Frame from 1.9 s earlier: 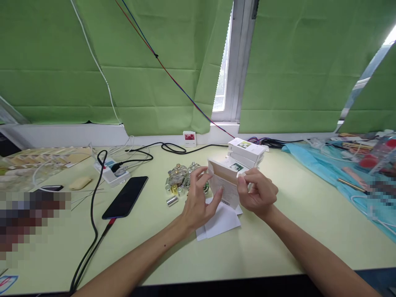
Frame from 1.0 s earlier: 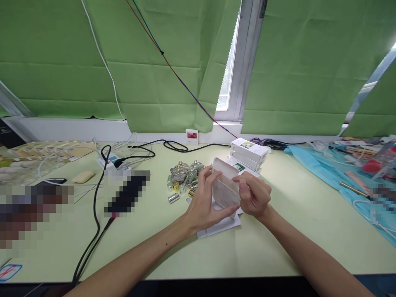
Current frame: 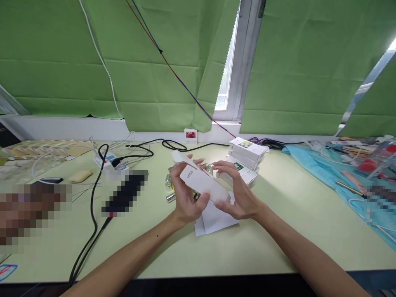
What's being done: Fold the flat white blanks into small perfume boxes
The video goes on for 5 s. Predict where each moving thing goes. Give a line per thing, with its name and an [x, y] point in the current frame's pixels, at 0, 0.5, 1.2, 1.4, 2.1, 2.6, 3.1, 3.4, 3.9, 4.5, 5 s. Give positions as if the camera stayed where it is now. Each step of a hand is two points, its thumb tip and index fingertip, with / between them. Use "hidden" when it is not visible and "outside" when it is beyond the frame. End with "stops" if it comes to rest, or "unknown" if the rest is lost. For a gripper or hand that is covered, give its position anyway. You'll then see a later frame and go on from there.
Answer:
white perfume box with red picture: [201, 179] [202, 185] [205, 185] [207, 185] [211, 188] [210, 184] [205, 179] [202, 177] [195, 174] stops
left hand: [210, 194]/[190, 166] [211, 203]/[195, 175] [214, 198]/[200, 174] [222, 201]/[204, 177] [227, 202]/[206, 177] [228, 200]/[203, 172] [222, 190]/[201, 170] [214, 176]/[197, 168] [196, 161]/[193, 163] [187, 158]/[194, 164] [190, 160]/[196, 165]
right hand: [215, 205]/[216, 170] [208, 220]/[210, 167] [211, 211]/[209, 170] [215, 210]/[208, 171] [215, 206]/[208, 171] [219, 199]/[211, 167] [212, 198]/[211, 167] [210, 199]/[210, 169] [205, 204]/[208, 170] [212, 196]/[212, 174] [210, 198]/[211, 178]

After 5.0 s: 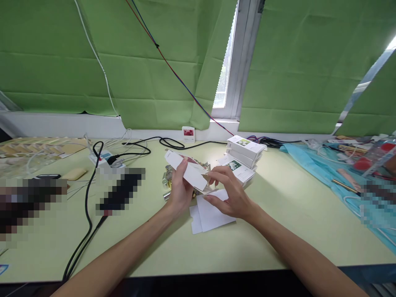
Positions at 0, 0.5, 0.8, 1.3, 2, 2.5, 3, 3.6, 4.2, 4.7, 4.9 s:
right hand: [207, 196]/[207, 176] [208, 194]/[207, 184] [209, 193]/[206, 189] [208, 194]/[201, 186] [210, 189]/[205, 182] [210, 187]/[211, 179] [210, 184]/[212, 180] [211, 184]/[207, 181] [213, 183]/[209, 182] [212, 183]/[208, 184] [212, 183]/[208, 186]

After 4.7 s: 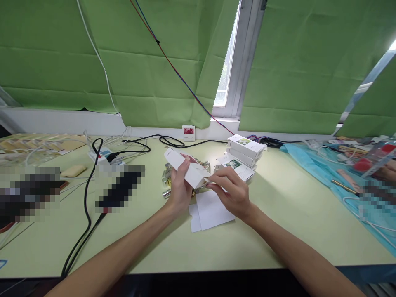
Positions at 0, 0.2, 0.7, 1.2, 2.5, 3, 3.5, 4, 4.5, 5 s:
white perfume box with red picture: [190, 171] [190, 171] [191, 170] [192, 170] [195, 172] [196, 172] [197, 172] [196, 172] [194, 171] [213, 182]
left hand: [190, 158]/[192, 162] [189, 159]/[193, 163] [192, 159]/[195, 162] [195, 160]/[195, 162] [188, 160]/[198, 162] [189, 160]/[199, 163] [191, 161]/[201, 166] [194, 162]/[203, 168] [197, 167]/[195, 164] [226, 202]/[210, 159]
right hand: [212, 182]/[208, 182] [212, 182]/[208, 184] [212, 182]/[208, 185] [212, 182]/[211, 185] [208, 183]/[211, 175] [208, 184]/[211, 174] [208, 187]/[211, 173] [208, 187]/[210, 172] [216, 183]/[211, 170] [229, 178]/[217, 162]

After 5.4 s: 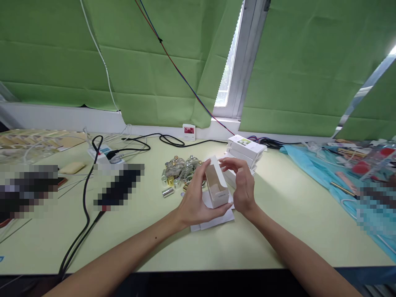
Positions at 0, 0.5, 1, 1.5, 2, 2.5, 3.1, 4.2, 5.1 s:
white perfume box with red picture: [216, 183] [219, 185] [219, 184] [213, 178] [210, 176] [213, 175] [212, 173] [221, 168] [223, 166]
left hand: [228, 204]/[210, 159] [227, 200]/[213, 164] [224, 198]/[212, 163] [222, 194]/[203, 157] [222, 192]/[203, 158] [224, 193]/[202, 158] [222, 191]/[199, 157] [224, 190]/[201, 155] [227, 225]/[230, 196]
right hand: [239, 171]/[225, 161] [232, 196]/[227, 165] [224, 199]/[224, 168] [221, 196]/[214, 176] [220, 191]/[205, 175] [216, 190]/[221, 162] [215, 188]/[228, 155] [228, 178]/[231, 157] [228, 178]/[234, 156]

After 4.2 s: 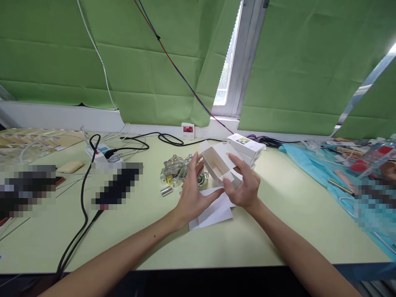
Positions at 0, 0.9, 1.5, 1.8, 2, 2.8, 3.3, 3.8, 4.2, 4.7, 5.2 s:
white perfume box with red picture: [219, 167] [221, 165] [221, 165] [222, 163] [222, 163] [223, 161] [226, 158] [224, 159] stops
plain white cardboard blank: [210, 210] [215, 210] [221, 210] [222, 208] [219, 205] [215, 203] [209, 191] [210, 219] [217, 222] stops
left hand: [223, 189]/[199, 154] [226, 223]/[229, 195] [224, 220]/[232, 203] [226, 219]/[234, 201] [225, 218]/[234, 198] [224, 215]/[230, 194] [211, 188]/[217, 173] [215, 176]/[214, 172] [231, 224]/[232, 201] [229, 239]/[231, 200] [222, 240]/[233, 205]
right hand: [226, 176]/[229, 156] [226, 177]/[232, 155] [225, 176]/[231, 155] [227, 173]/[233, 154] [229, 173]/[233, 153] [233, 167]/[235, 150] [236, 163]/[237, 148] [230, 165]/[234, 150] [229, 165]/[232, 151] stops

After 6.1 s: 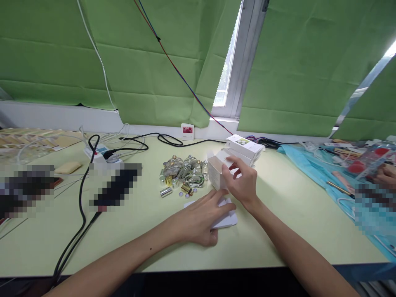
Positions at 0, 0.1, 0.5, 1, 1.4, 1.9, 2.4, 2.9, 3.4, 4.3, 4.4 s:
plain white cardboard blank: [217, 215] [215, 214] [215, 210] [216, 211] [215, 213] [220, 198] [212, 178] [208, 176] stops
left hand: [213, 232]/[234, 214] [211, 231]/[233, 210] [212, 226]/[232, 206] [212, 226]/[226, 204] [213, 229]/[226, 198] [217, 212]/[229, 187] [214, 190]/[212, 163] [211, 186]/[204, 160] stops
right hand: [224, 165]/[225, 161] [224, 165]/[225, 161] [230, 164]/[227, 161] [234, 162]/[231, 157] [233, 164]/[230, 161] [236, 162]/[231, 160] [230, 165]/[226, 172] [221, 171]/[218, 173] [217, 173]/[214, 175] [219, 171]/[215, 167] [219, 172]/[215, 162]

